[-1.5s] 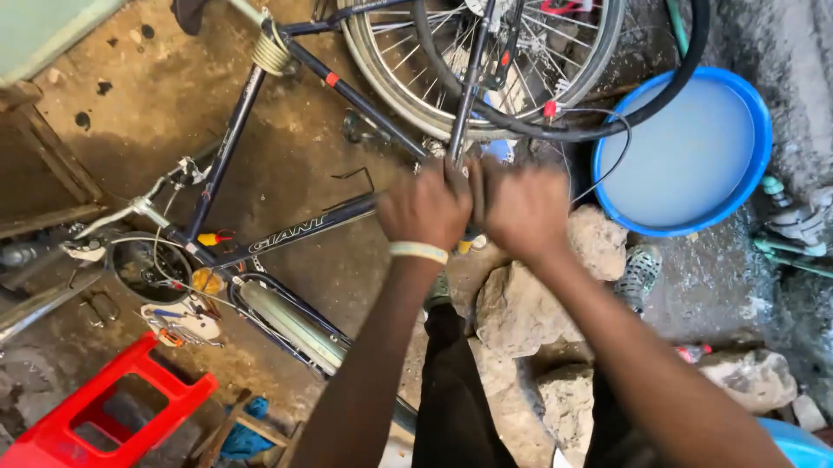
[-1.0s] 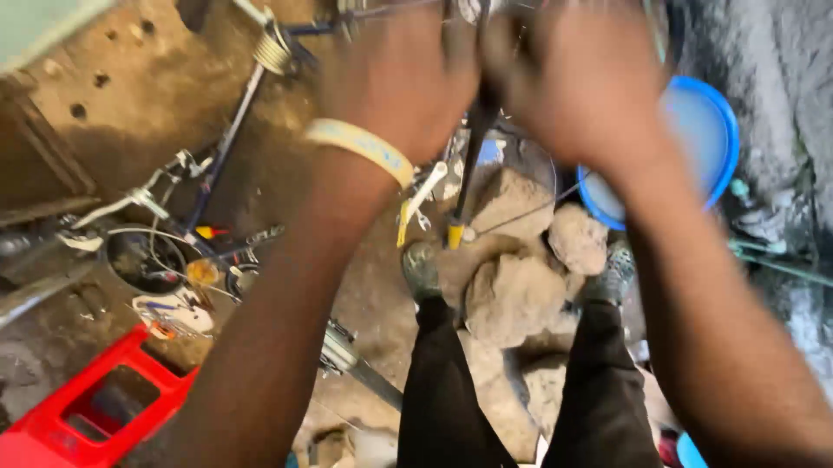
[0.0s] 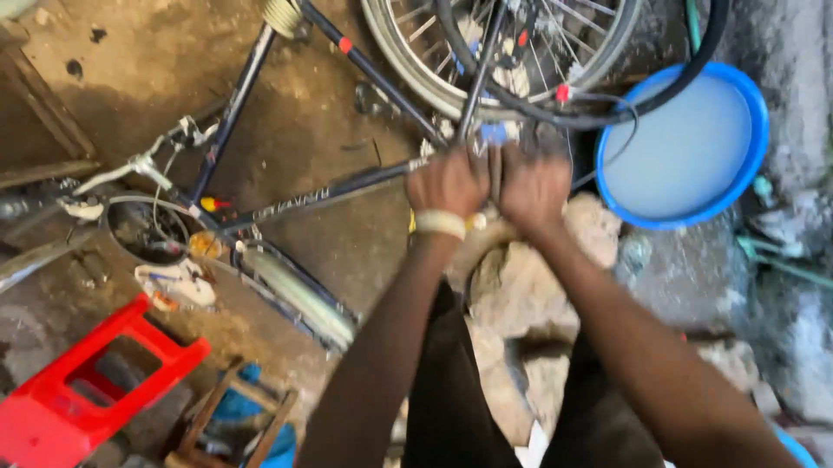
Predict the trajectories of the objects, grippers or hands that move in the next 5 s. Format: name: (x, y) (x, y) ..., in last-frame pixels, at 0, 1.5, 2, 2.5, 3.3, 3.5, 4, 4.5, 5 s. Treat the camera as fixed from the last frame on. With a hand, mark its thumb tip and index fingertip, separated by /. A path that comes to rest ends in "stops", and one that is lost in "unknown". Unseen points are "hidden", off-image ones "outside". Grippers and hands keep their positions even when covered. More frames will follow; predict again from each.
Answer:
yellow and black floor pump: (489, 208) (494, 194) (469, 207) (486, 232) (470, 244) (483, 242) (505, 229) (507, 235) (513, 210)
black bicycle inner tube: (592, 121) (592, 121) (592, 121) (592, 121) (592, 121) (592, 121) (607, 116) (610, 132) (610, 132)
left hand: (487, 164)/(470, 172) (495, 95)/(471, 115) (465, 186)/(453, 191) (472, 193)/(464, 196) (457, 216)/(443, 200) (464, 232)/(459, 242) (475, 223)/(474, 236) (498, 217)/(486, 232) (515, 181)/(496, 206)
right hand: (496, 169)/(504, 170) (520, 75)/(546, 96) (471, 193)/(489, 195) (499, 195)/(506, 203) (478, 215)/(491, 215) (537, 146)/(544, 144) (603, 105)/(606, 111) (507, 217)/(514, 221) (535, 166)/(549, 168)

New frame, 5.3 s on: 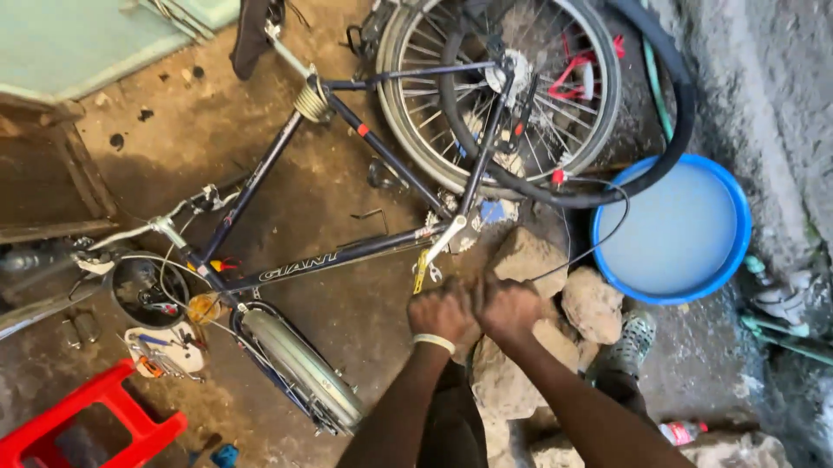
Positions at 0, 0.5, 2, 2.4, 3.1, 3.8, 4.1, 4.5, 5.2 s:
yellow and black floor pump: (474, 309) (483, 220) (483, 323) (492, 325) (493, 319) (477, 323) (406, 321) (341, 310) (373, 276)
left hand: (465, 278)/(453, 303) (489, 90)/(462, 118) (495, 309)/(482, 307) (506, 300)/(497, 298) (519, 285)/(509, 286) (493, 301)/(489, 317) (410, 309)/(401, 308) (332, 283)/(315, 294) (362, 227)/(348, 227)

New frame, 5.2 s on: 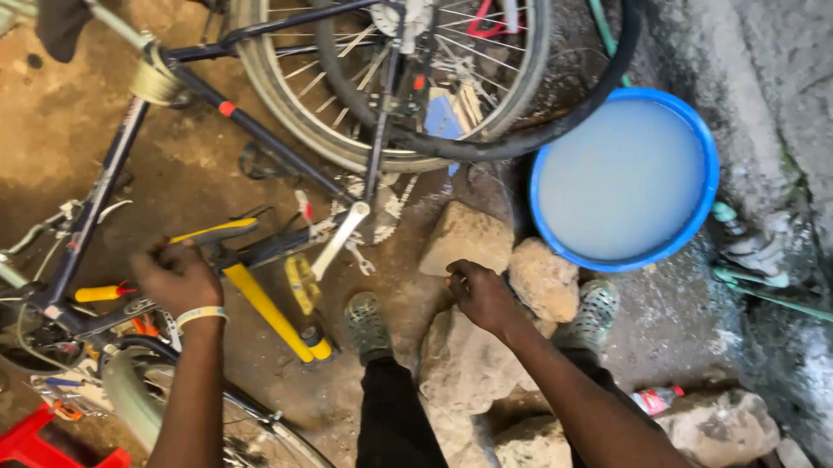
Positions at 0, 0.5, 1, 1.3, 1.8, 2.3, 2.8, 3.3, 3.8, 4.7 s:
black bicycle inner tube: (514, 146) (514, 146) (514, 146) (530, 138) (543, 166) (520, 184) (531, 184) (547, 204) stops
left hand: (191, 244)/(171, 245) (578, 284)/(568, 267) (483, 150)/(454, 173) (446, 147)/(446, 163) (448, 136)/(417, 155) (448, 160)/(416, 169) (473, 190)/(450, 192) (476, 185)/(452, 194) (414, 145)/(423, 156) (392, 138)/(383, 162)
right hand: (453, 280)/(448, 273) (621, 263)/(617, 254) (650, 85)/(662, 81) (609, 42)/(637, 36) (586, 54)/(588, 57) (540, 94)/(538, 91) (565, 71)/(564, 71) (608, 87)/(606, 93) (620, 110)/(627, 92) (628, 78)/(601, 87)

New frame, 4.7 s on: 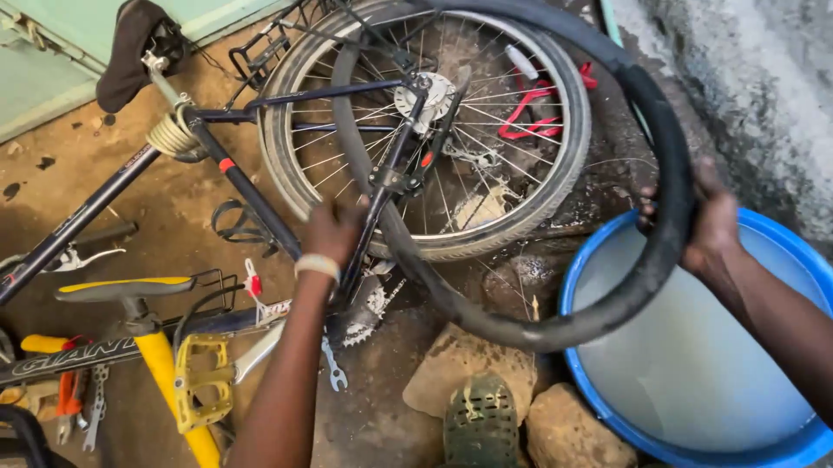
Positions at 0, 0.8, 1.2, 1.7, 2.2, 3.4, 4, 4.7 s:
black bicycle inner tube: (573, 330) (565, 283) (569, 185) (579, 300) (563, 313) (574, 347) (603, 349) (577, 335)
left hand: (371, 201)/(357, 229) (367, 134)/(340, 133) (345, 159)/(329, 164) (382, 210)/(373, 219) (463, 276)/(456, 260) (531, 350)/(521, 331) (546, 329)/(533, 315) (570, 331)/(545, 305)
right hand: (694, 163)/(654, 175) (450, 268)/(464, 245) (497, 186)/(507, 186) (524, 288)/(534, 279) (749, 243)/(673, 239) (702, 175)/(715, 164) (720, 224)/(728, 171) (643, 254)/(649, 233)

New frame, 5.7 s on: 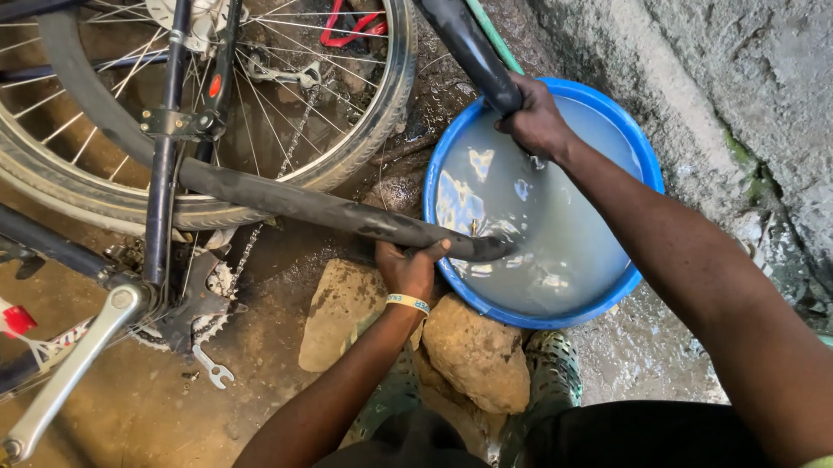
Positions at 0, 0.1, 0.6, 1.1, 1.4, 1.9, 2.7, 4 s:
black bicycle inner tube: (462, 247) (463, 247) (460, 247) (463, 248) (461, 248) (460, 248) (475, 252) (440, 241)
left hand: (450, 243)/(410, 221) (450, 243)/(410, 222) (449, 244)/(407, 222) (448, 244)/(409, 225) (447, 245)/(404, 223) (449, 246)/(409, 225) (444, 251)/(416, 230) (248, 182)/(264, 205)
right hand: (498, 125)/(484, 89) (497, 118)/(488, 93) (502, 114)/(489, 83) (505, 111)/(494, 91) (505, 113)/(492, 87) (503, 110)/(492, 84) (516, 87)/(518, 36) (525, 126)/(531, 94)

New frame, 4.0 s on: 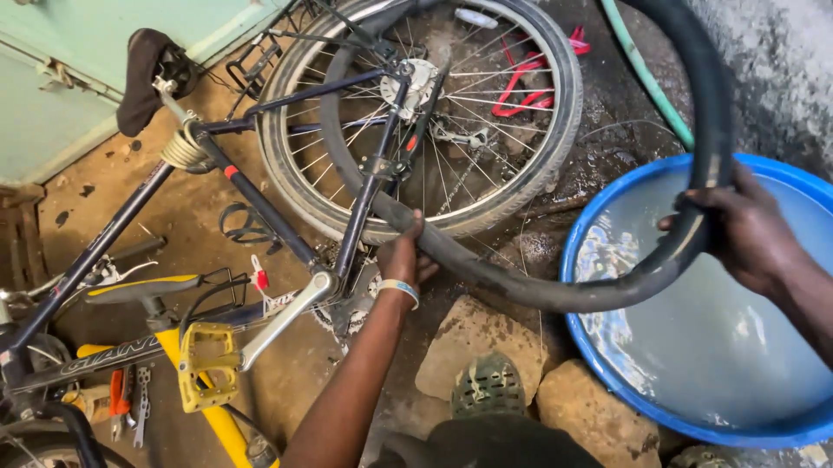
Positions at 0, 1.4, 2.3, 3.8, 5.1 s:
black bicycle inner tube: (573, 296) (549, 231) (525, 199) (598, 352) (593, 322)
left hand: (419, 216)/(425, 236) (347, 183)/(340, 189) (360, 187)/(329, 180) (462, 312)/(467, 304) (584, 323)/(546, 297)
right hand: (688, 199)/(700, 169) (691, 142)/(639, 142) (516, 185)/(526, 182) (705, 108)/(703, 99) (672, 219)/(687, 191)

